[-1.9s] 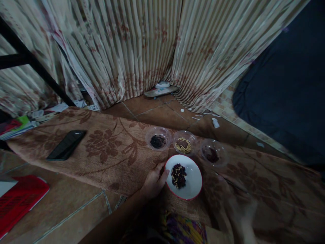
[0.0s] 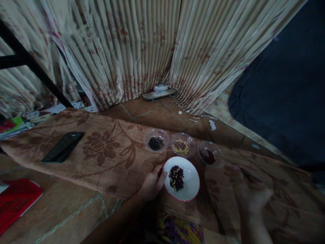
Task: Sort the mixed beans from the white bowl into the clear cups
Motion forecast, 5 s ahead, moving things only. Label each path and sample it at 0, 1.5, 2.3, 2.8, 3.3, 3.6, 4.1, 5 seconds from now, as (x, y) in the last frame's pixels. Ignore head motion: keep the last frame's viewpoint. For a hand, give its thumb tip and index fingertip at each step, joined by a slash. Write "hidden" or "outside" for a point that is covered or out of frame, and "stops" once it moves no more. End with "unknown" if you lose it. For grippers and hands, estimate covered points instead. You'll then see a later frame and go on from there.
metal tweezers: (246, 175) (200, 188) (199, 188) (205, 182) (222, 175) (203, 188) (199, 188) (204, 188)
right hand: (234, 167)/(236, 169) (196, 188)/(194, 187) (194, 188)/(192, 187) (201, 182)/(199, 182) (211, 169)/(209, 168) (199, 187)/(199, 186) (195, 189)/(195, 188) (200, 188)/(199, 187)

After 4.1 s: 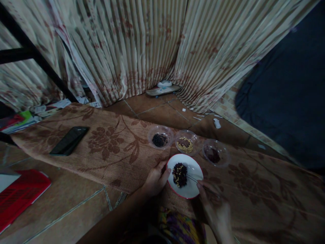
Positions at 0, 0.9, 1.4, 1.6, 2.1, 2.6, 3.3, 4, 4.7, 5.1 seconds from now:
metal tweezers: (203, 185) (207, 185) (253, 177) (238, 180) (205, 185) (203, 183) (217, 182) (231, 181) (209, 189) (203, 191)
right hand: (199, 186)/(198, 185) (204, 185)/(203, 184) (241, 167)/(241, 169) (230, 175)/(228, 176) (202, 185)/(200, 185) (199, 184)/(198, 184) unknown

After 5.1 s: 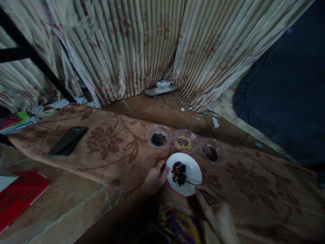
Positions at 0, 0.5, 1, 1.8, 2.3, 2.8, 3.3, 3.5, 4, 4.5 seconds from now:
metal tweezers: (202, 189) (202, 190) (202, 191) (203, 189) (203, 189) (203, 187) (203, 187) (206, 187) (191, 146) (208, 183)
right hand: (197, 191)/(195, 190) (199, 192)/(197, 192) (200, 192)/(198, 192) (200, 189)/(199, 188) (200, 189)/(199, 188) (199, 187)/(198, 185) (199, 187)/(198, 186) (202, 186)/(201, 185) (183, 144)/(183, 143) (202, 181)/(201, 179)

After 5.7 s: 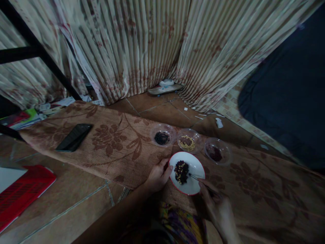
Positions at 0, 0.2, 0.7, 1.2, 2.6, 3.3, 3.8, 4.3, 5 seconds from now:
metal tweezers: (204, 183) (204, 183) (209, 162) (214, 162) (207, 187) (208, 187) (249, 170) (212, 189) (206, 187)
right hand: (200, 185)/(197, 182) (201, 185)/(198, 182) (201, 158)/(198, 157) (206, 159)/(205, 154) (202, 186)/(201, 184) (205, 187)/(204, 184) (243, 165)/(243, 166) (208, 190)/(209, 186) (202, 187)/(201, 183)

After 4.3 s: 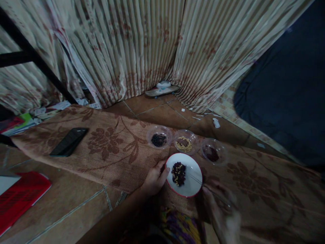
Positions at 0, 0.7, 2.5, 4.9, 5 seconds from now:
right hand: (205, 192)/(206, 187) (199, 189)/(198, 185) (205, 187)/(205, 184) unknown

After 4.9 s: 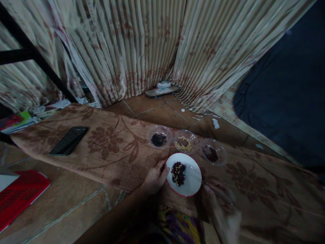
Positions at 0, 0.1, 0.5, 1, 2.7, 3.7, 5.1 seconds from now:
metal tweezers: hidden hidden (204, 192) (202, 188) hidden (205, 182) (205, 170)

